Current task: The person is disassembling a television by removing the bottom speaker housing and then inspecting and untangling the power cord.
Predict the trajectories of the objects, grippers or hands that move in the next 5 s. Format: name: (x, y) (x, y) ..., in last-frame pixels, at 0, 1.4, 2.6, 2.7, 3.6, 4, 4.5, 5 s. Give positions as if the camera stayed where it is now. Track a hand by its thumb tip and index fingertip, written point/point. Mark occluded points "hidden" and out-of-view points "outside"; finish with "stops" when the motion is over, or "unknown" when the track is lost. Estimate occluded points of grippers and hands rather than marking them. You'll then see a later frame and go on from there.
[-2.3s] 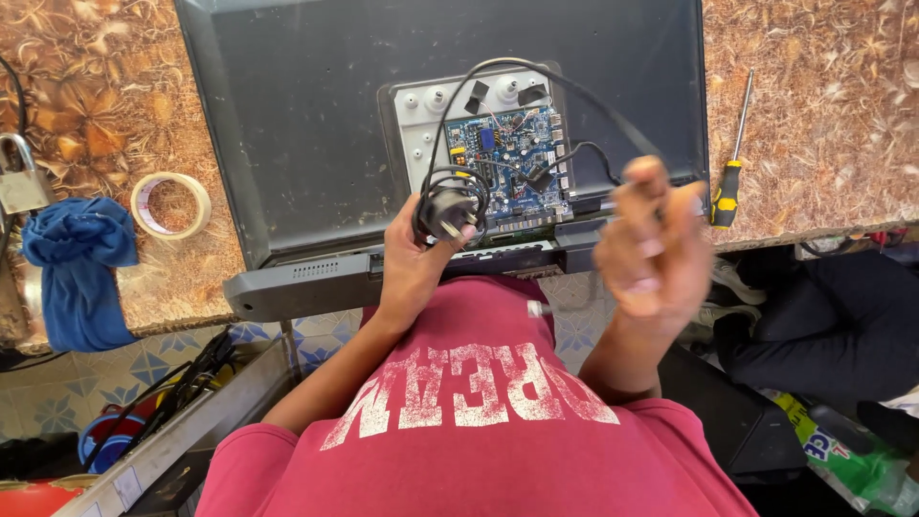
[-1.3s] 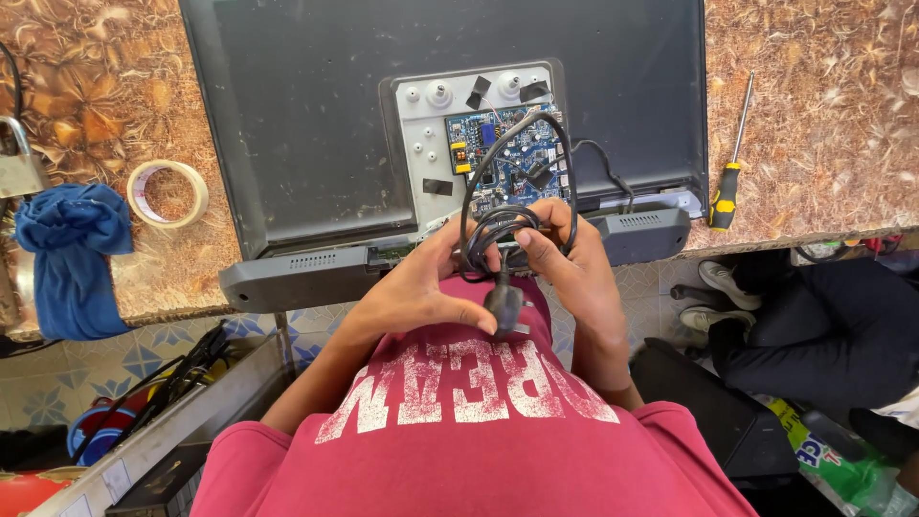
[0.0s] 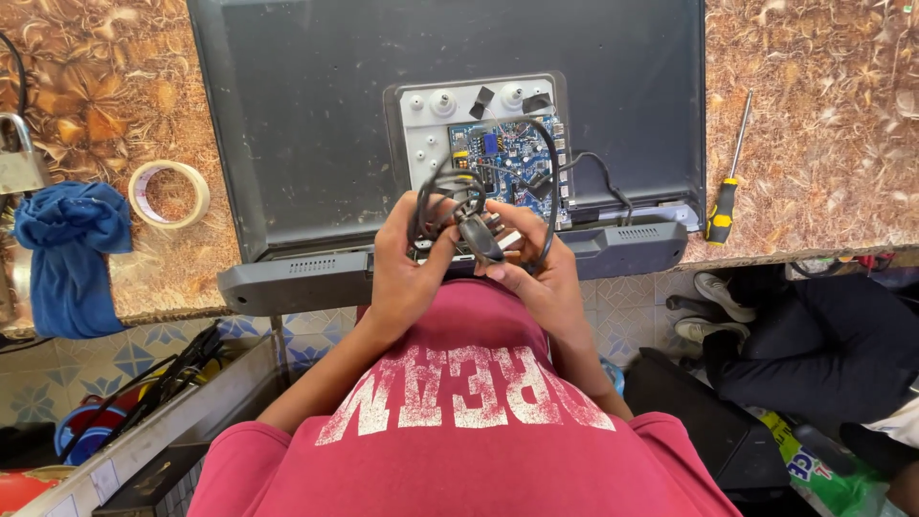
black power cord with plug: (462, 208) (475, 220) (496, 238) (508, 239) (504, 189) (484, 200) (456, 191) (436, 188)
left hand: (460, 225)/(453, 205) (467, 232)/(473, 205) (495, 279)/(477, 221) (493, 276)/(469, 231) (492, 262)/(489, 192) (466, 222)/(464, 220) (431, 185)/(443, 201) (410, 175)/(429, 185)
right hand: (486, 269)/(492, 205) (461, 248)/(493, 214) (502, 220)/(509, 243) (519, 209)/(523, 238) (512, 209)/(526, 219) (510, 206)/(517, 213) (497, 253)/(501, 221) (440, 259)/(451, 215)

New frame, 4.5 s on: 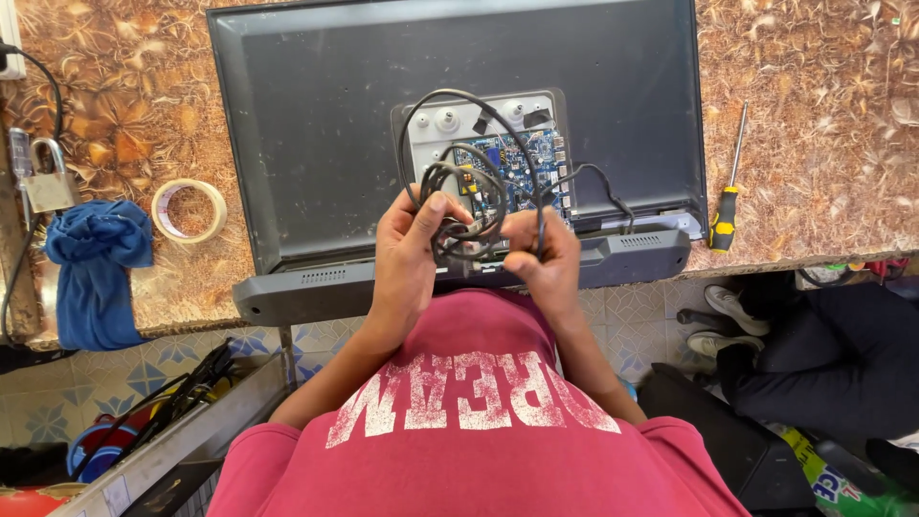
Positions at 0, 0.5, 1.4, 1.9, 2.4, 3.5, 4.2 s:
black power cord with plug: (462, 198) (443, 196) (484, 196) (492, 202) (486, 215) (420, 164) (414, 153)
left hand: (439, 193)/(450, 208) (419, 183)/(437, 193) (461, 189)/(465, 180) (480, 223)/(507, 192) (500, 244)/(500, 186) (392, 190)/(401, 160) (394, 201)/(396, 171)
right hand: (503, 258)/(506, 228) (448, 265)/(458, 222) (477, 262)/(484, 218) (500, 230)/(523, 213) (493, 235)/(543, 185) (548, 229)/(529, 222) (466, 225)/(454, 185)

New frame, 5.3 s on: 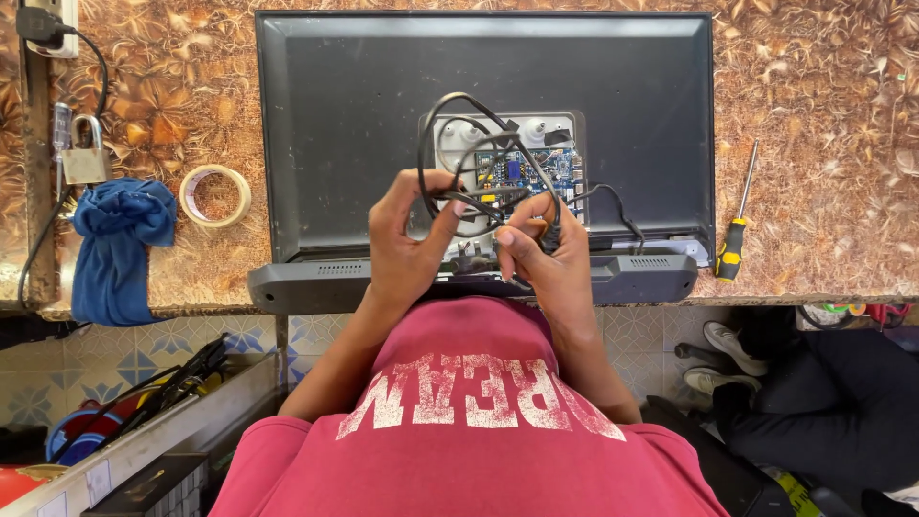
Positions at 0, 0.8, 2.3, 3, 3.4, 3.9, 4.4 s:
black power cord with plug: (474, 175) (476, 173) (449, 184) (504, 207) (554, 196) (546, 219) (539, 223)
left hand: (461, 200)/(453, 181) (467, 192)/(460, 184) (438, 168)/(420, 155) (477, 229)/(514, 193) (490, 245)/(535, 216) (508, 240)/(522, 230) (506, 267)/(529, 231)
right hand: (500, 230)/(506, 222) (525, 224)/(516, 214) (516, 277)/(514, 221) (511, 240)/(506, 205) (544, 204)/(551, 169) (602, 261)/(527, 191) (517, 229)/(510, 216)

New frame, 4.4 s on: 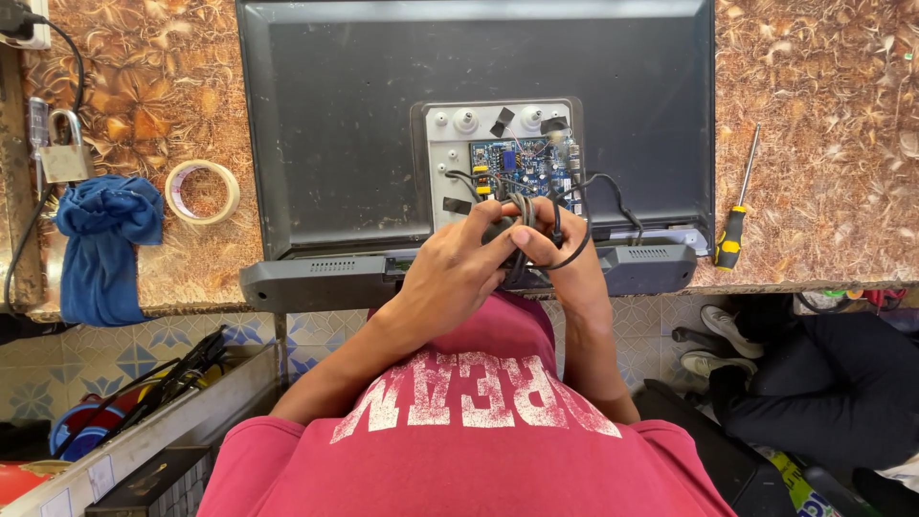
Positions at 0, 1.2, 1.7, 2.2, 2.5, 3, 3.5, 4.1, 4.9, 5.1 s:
black power cord with plug: (534, 218) (417, 150) (340, 98) (267, 48) (394, 106) (341, 93) (328, 144) (306, 145) (268, 163) (268, 163)
left hand: (501, 263)/(524, 228) outside unknown
right hand: (512, 226)/(504, 211) (823, 202)/(792, 213) unknown

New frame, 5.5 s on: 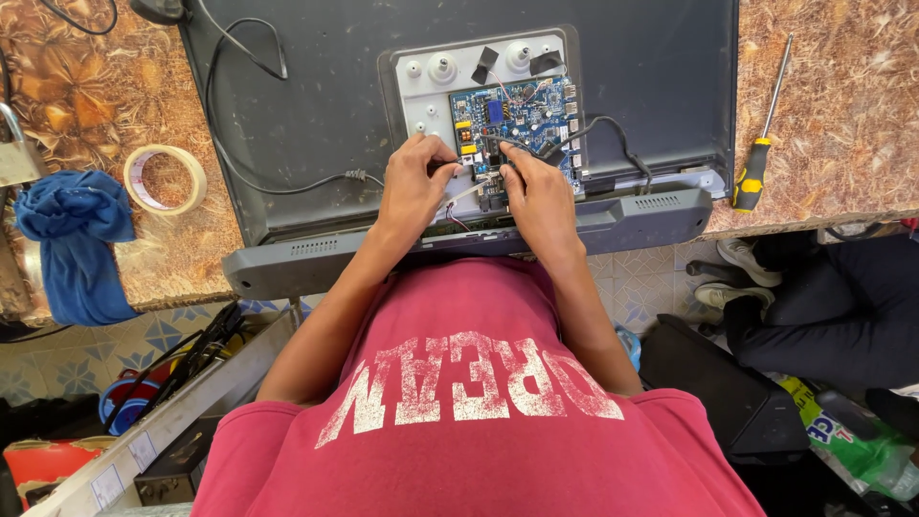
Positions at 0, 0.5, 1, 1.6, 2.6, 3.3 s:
left hand: (460, 166)/(454, 159) (462, 164)/(457, 155) (460, 165)/(456, 157) (462, 162)/(455, 158) (462, 164)/(460, 162) (405, 148)/(405, 140)
right hand: (507, 161)/(499, 141) (506, 162)/(499, 142) (505, 161)/(498, 141) (503, 165)/(498, 142) (501, 166)/(495, 142) (499, 181)/(493, 172)

